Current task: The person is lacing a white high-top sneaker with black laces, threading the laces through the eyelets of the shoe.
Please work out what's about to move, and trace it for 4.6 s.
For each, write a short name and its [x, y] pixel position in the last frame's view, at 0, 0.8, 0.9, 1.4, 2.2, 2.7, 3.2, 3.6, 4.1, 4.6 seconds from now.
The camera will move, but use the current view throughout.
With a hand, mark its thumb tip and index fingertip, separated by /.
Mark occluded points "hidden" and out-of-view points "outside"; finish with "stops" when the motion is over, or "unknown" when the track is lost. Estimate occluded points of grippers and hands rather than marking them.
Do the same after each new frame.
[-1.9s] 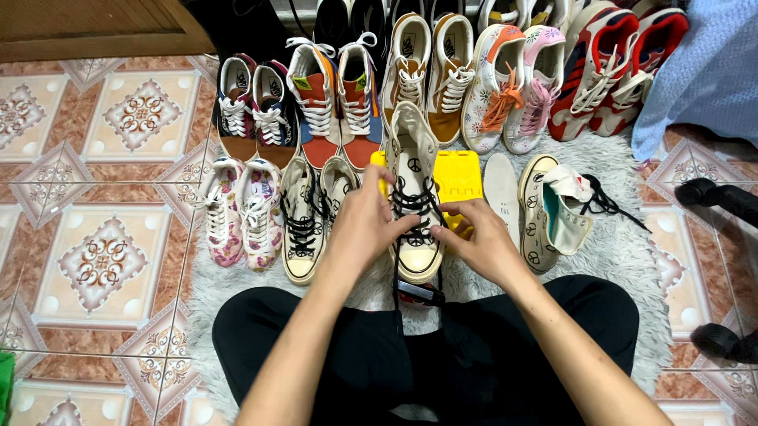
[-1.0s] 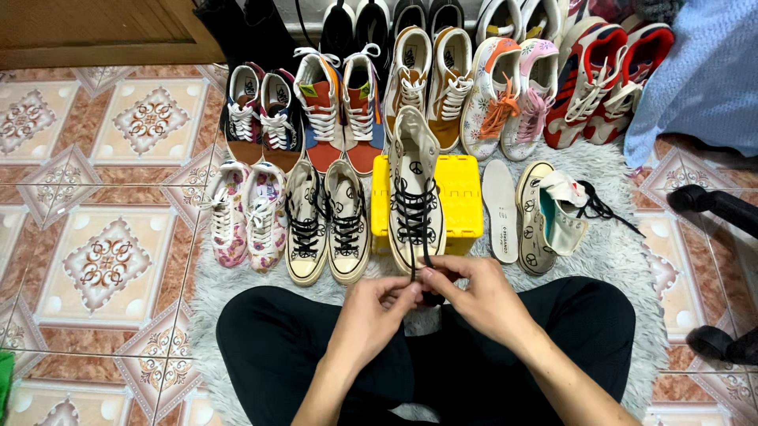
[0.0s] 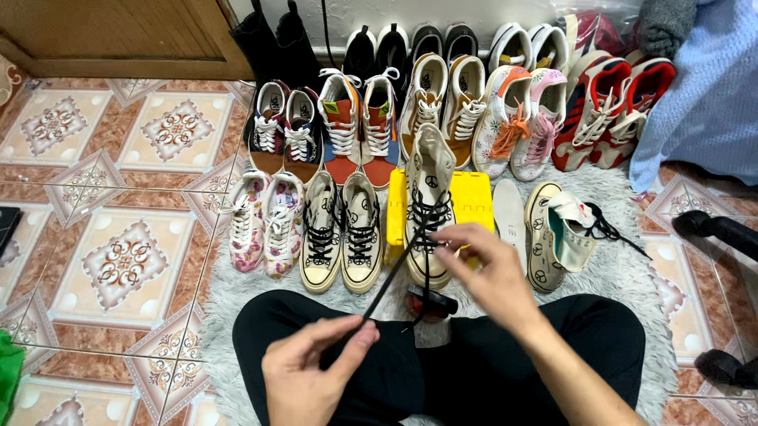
black shoelace: [422, 234] [458, 212] [458, 207] [422, 230] [426, 226] [444, 216] [443, 215] [444, 214] [441, 215] [435, 193]
left hand: [374, 334]/[363, 319] [410, 207]/[406, 198] [426, 198]/[420, 183] [385, 269]/[405, 308] [353, 223]/[335, 210] [448, 191]/[446, 179] [430, 194]/[437, 186] [434, 193]/[440, 185] [443, 189]/[448, 181] [433, 186]/[427, 171]
right hand: [438, 254]/[432, 240] [455, 180]/[448, 166] [454, 176]/[449, 164] [451, 186]/[447, 179] [449, 189]/[452, 171] [451, 188]/[453, 177] [453, 188]/[451, 175] [453, 189]/[451, 175] [456, 185]/[450, 178] [566, 160]/[563, 154]

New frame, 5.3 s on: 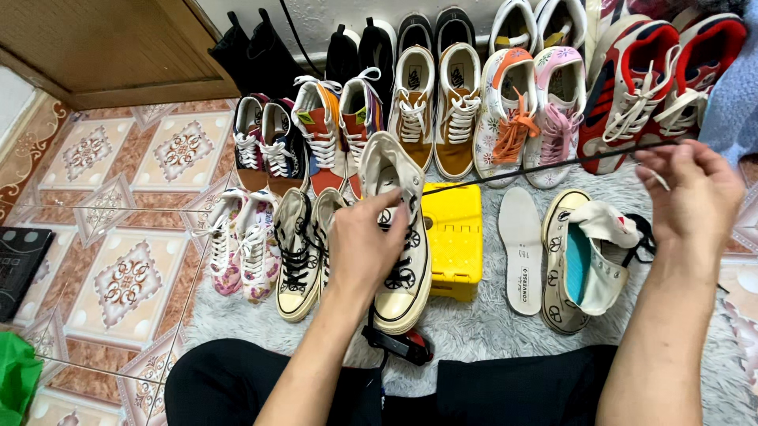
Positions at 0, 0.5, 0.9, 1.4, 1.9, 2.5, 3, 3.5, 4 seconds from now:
black shoelace: [434, 193] [440, 196] [438, 206] [431, 206] [421, 216] [394, 218] [381, 221] [394, 233] [400, 238]
left hand: [409, 207]/[402, 187] [415, 203]/[410, 193] [414, 195]/[406, 175] [410, 186]/[420, 167] [413, 180]/[420, 171] [255, 183]/[258, 169] [182, 271]/[183, 269] [347, 211]/[342, 212] [404, 216]/[408, 208]
right hand: [681, 147]/[684, 145] [669, 144]/[675, 137] [528, 153]/[530, 143] [432, 177]/[430, 162] [424, 179]/[433, 156] [438, 175]/[420, 168] [429, 180]/[412, 159] [409, 193]/[406, 185] [405, 194]/[403, 187]

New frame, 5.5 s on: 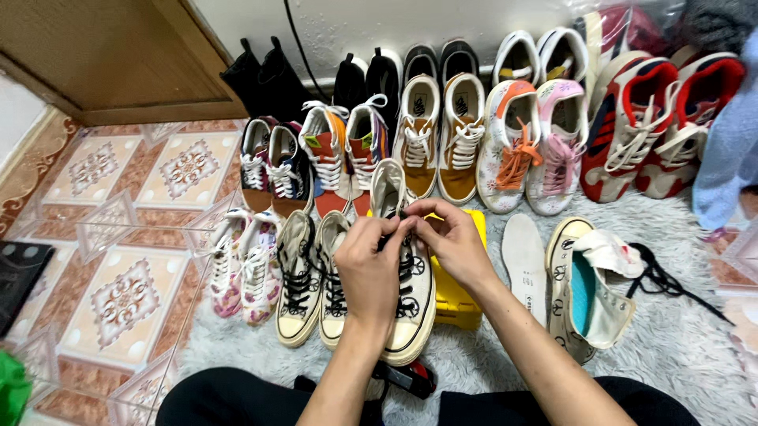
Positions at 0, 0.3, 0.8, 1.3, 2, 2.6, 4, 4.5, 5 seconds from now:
white high-top sneaker with peace signs: [404, 265] [402, 265] [401, 264] [400, 264] [373, 258] [381, 260] [394, 256] stops
black shoelace: [405, 263] [404, 263] [402, 262] [408, 252] [426, 237] [433, 237] [398, 254] [393, 257] [394, 259]
left hand: [410, 223]/[402, 228] [414, 221]/[399, 226] [411, 224]/[389, 207] [410, 229]/[400, 212] [404, 236]/[382, 190] [400, 226]/[392, 207] [392, 221]/[392, 206] [392, 223]/[385, 214] [385, 220]/[391, 217]
right hand: [410, 220]/[404, 210] [410, 219]/[408, 209] [407, 212]/[405, 210] [423, 218]/[422, 216] [430, 89]/[444, 87] [433, 63]/[436, 59] [406, 215]/[406, 218] [412, 202]/[414, 223] [416, 211]/[411, 216]

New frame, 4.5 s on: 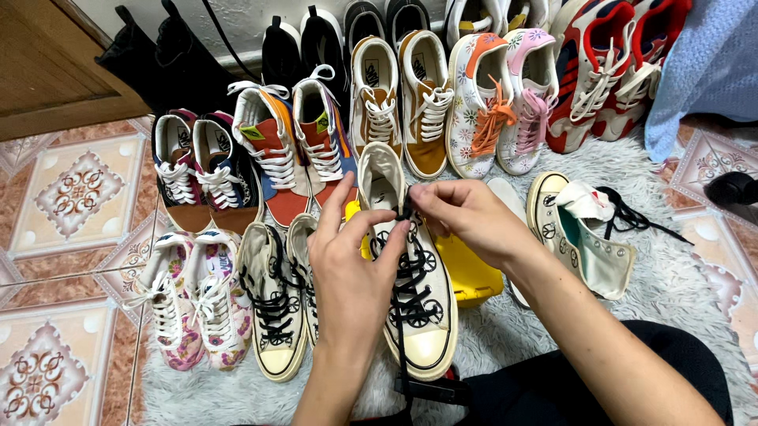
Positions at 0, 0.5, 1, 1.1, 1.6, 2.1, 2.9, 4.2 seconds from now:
left hand: [404, 226]/[393, 215] [395, 223]/[399, 217] [394, 223]/[397, 218] [395, 222]/[398, 218] [424, 222]/[402, 230] [414, 221]/[412, 237] [393, 224]/[413, 229] [421, 221]/[398, 196]
right hand: [415, 193]/[420, 217] [417, 202]/[413, 210] [418, 199]/[408, 202] [420, 199]/[414, 206] [421, 200]/[442, 220] [422, 202]/[423, 211] [421, 207]/[419, 209] [413, 173]/[415, 173]

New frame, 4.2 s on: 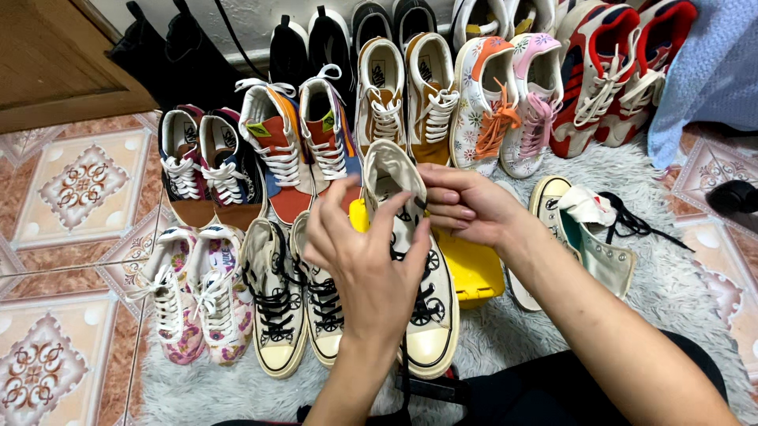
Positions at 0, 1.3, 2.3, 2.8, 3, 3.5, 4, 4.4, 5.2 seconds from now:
white high-top sneaker with peace signs: [415, 263] [413, 266] [416, 264] [418, 263] [418, 263] [416, 263] [412, 264] [413, 265] [400, 268]
black shoelace: [423, 263] [424, 265] [422, 257] [423, 262] [423, 260] [420, 261] [419, 261] [421, 262] [404, 288]
left hand: [426, 223]/[404, 197] [418, 218]/[418, 219] [427, 230]/[425, 206] [417, 227]/[414, 220] [421, 230]/[414, 216] [424, 226]/[419, 224] [420, 218]/[414, 217] [420, 223]/[417, 222] [386, 246]/[350, 225]
right hand: [419, 175]/[421, 175] [432, 207]/[424, 197] [453, 194]/[440, 166] [435, 204]/[424, 197] [426, 199]/[424, 227] [418, 182]/[424, 191] [418, 178]/[420, 186] [410, 169]/[418, 177] [460, 223]/[453, 214]

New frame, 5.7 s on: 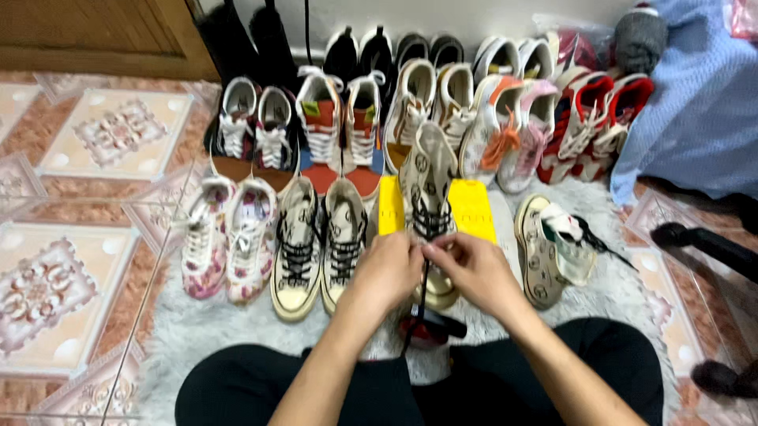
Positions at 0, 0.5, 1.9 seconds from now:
white high-top sneaker with peace signs: [430, 215] [414, 214] [436, 229]
black shoelace: [429, 234] [424, 231] [447, 232]
left hand: [425, 251]/[424, 261] [407, 258]/[416, 245] [409, 184]/[400, 181]
right hand: [423, 254]/[427, 250] [480, 201]/[471, 207] [451, 213]/[442, 203]

